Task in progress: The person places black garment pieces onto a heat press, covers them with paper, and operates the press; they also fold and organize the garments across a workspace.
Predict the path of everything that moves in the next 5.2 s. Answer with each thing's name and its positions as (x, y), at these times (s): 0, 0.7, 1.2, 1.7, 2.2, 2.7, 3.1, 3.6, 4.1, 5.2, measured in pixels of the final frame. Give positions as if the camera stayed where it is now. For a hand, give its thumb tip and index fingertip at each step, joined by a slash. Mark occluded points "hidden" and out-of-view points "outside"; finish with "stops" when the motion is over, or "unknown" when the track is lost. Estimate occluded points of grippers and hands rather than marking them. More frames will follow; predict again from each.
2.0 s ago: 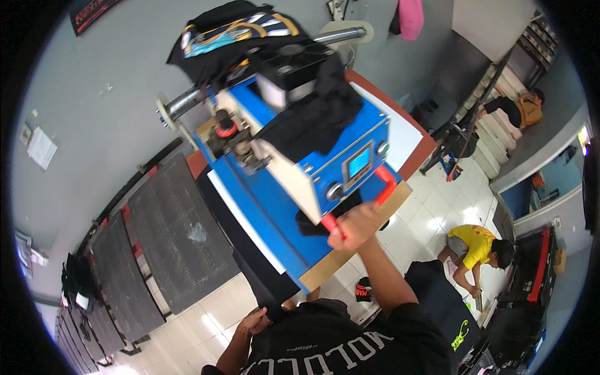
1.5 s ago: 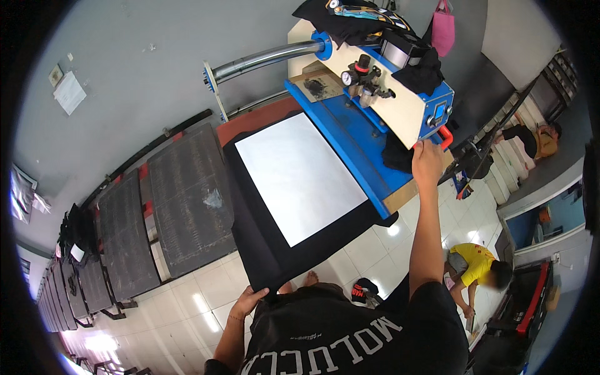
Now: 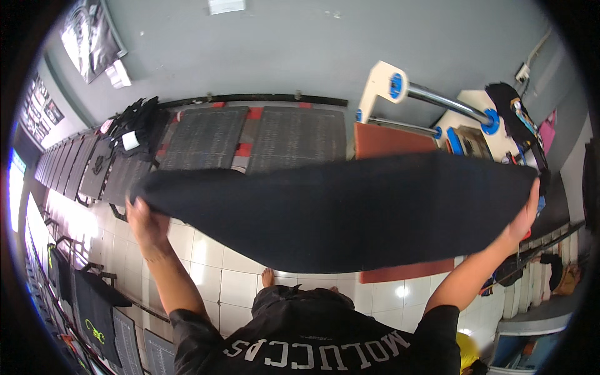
black garment piece with neon print: (333, 211) (243, 108) (243, 185) (249, 191) (260, 172) stops
white paper sheet: hidden (232, 66) (246, 150) (252, 155) stops
left hand: (144, 196)/(151, 174) (119, 108)/(129, 106) (174, 204)/(175, 210) (181, 226)/(182, 232) (147, 270)/(150, 273) (142, 294)/(146, 297) (122, 269)/(125, 271) (128, 231)/(132, 233) (153, 237)/(159, 236) (310, 301)/(318, 297)
right hand: (532, 184)/(522, 170) (364, 84)/(359, 85) (314, 220)/(317, 228) (327, 237)/(338, 236) (137, 180)/(140, 173) (112, 158)/(114, 149) (106, 156)/(108, 147) (126, 219)/(132, 218) (171, 275)/(180, 277) (349, 356)/(345, 356)

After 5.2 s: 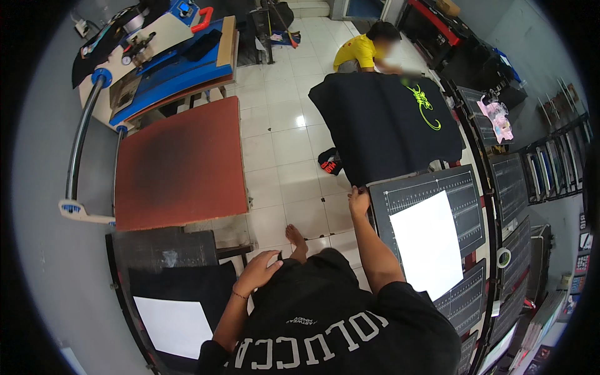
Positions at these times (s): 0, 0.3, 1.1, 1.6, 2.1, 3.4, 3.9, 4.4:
black garment piece with neon print: (389, 124) (381, 121) (312, 30) (115, 167) (148, 170) (202, 171) stops
white paper sheet: (427, 244) (427, 244) (427, 244) (427, 244) (427, 244) (427, 244) (427, 283) (178, 232)
left hand: (281, 263)/(278, 253) (291, 220)/(290, 207) (211, 144)/(206, 134) unknown

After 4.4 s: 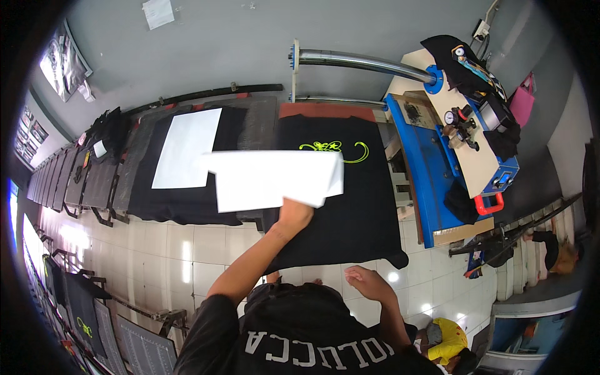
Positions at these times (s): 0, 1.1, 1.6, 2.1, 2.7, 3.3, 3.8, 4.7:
white paper sheet: (186, 148) (186, 148) (186, 148) (186, 148) (186, 148) (186, 148) (277, 128) (314, 85)
white paper sheet: (277, 178) (366, 165) (366, 165) (366, 165) (366, 165) hidden hidden hidden
left hand: (308, 204)/(313, 189) (377, 229)/(376, 204) (461, 219)/(463, 190) (472, 227)/(471, 192) (445, 212)/(447, 188) (258, 184)/(257, 189) (259, 170)/(251, 161) (266, 144)/(252, 133)
right hand: (349, 278)/(347, 273) (468, 205)/(481, 202) (485, 203)/(494, 193) (499, 204)/(507, 189) (502, 202)/(509, 188) (359, 193)/(356, 186) (275, 147)/(277, 145) (351, 62)/(358, 63)

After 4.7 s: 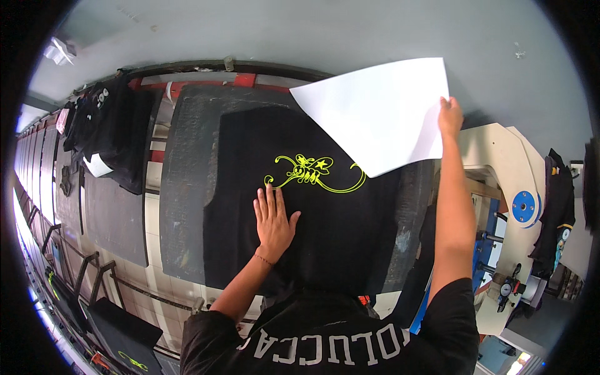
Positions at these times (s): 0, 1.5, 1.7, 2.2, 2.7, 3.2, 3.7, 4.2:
black garment piece with neon print: (300, 206) (300, 206) (300, 206) (300, 206) (300, 206) (300, 206) (300, 206) (302, 227)
white paper sheet: (380, 112) (419, 309) (415, 305) (356, 355) outside outside outside outside
left hand: (298, 210)/(277, 188) (286, 230)/(270, 213) (293, 284)/(277, 274) (274, 342)/(276, 332) outside outside (277, 280)/(276, 268) (283, 290)/(286, 281)
right hand: (443, 97)/(449, 98) (490, 353)/(494, 346) (485, 330)/(487, 322) (403, 312)/(401, 305) (383, 347)/(381, 338) (416, 359)/(415, 349) (492, 322)/(492, 316) (489, 316)/(483, 309)

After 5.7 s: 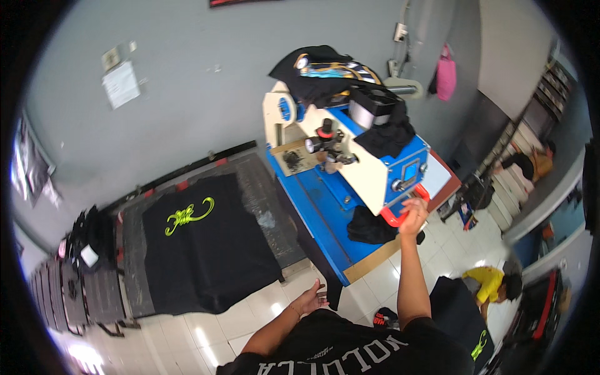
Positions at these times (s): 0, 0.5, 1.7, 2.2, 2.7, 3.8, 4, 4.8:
blue and cream heat press head with red handle: (347, 173) (347, 173) (349, 169) (390, 152) (416, 139) (420, 133) stops
black garment piece with neon print: (314, 253) (314, 253) (314, 253) (339, 231) (347, 223) (340, 224) (333, 225) (177, 213)
white paper sheet: hidden hidden (353, 183) (353, 183) (353, 183) (333, 185) (307, 187) hidden
left hand: (318, 280)/(326, 286) (322, 295)/(323, 300) (317, 301)/(317, 304) (328, 305)/(326, 313) (324, 308)/(325, 309) (322, 286)/(318, 299) (275, 284)/(271, 295) (65, 184)/(72, 186)
right hand: (415, 204)/(404, 209) (418, 205)/(405, 208) (415, 206)/(407, 210) (445, 172)/(439, 179) (443, 170)/(451, 163) (431, 232)/(421, 234) (457, 196)/(446, 196) (228, 86)/(228, 89)

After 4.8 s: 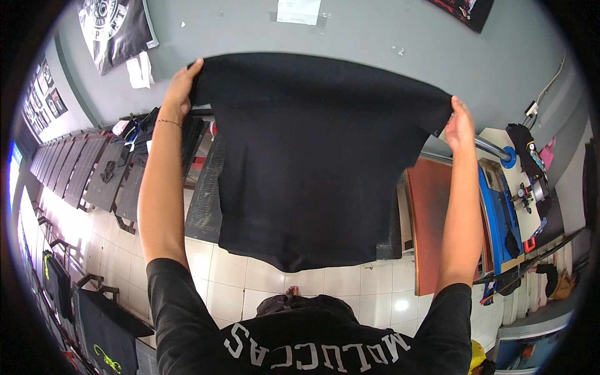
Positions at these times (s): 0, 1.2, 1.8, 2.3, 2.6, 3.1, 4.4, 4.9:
black garment piece with neon print: (309, 159) (296, 211) (305, 211) (316, 218) (310, 205) stops
black garment piece with neon print: (442, 358) (442, 358) (442, 358) (442, 358) (442, 358) (479, 368) (474, 374) (536, 343)
left hand: (200, 60)/(206, 68) (221, 247)/(225, 249) (225, 253)/(227, 251) (226, 276)/(228, 277) (272, 292)/(267, 291) (406, 336)/(398, 335) (412, 349)/(422, 343) (466, 351)/(470, 352)
right hand: (455, 97)/(452, 98) (381, 260)/(379, 265) (372, 266)/(375, 263) (359, 284)/(361, 288) (402, 327)/(406, 327) (410, 360)/(412, 360) (421, 372)/(418, 371) unknown

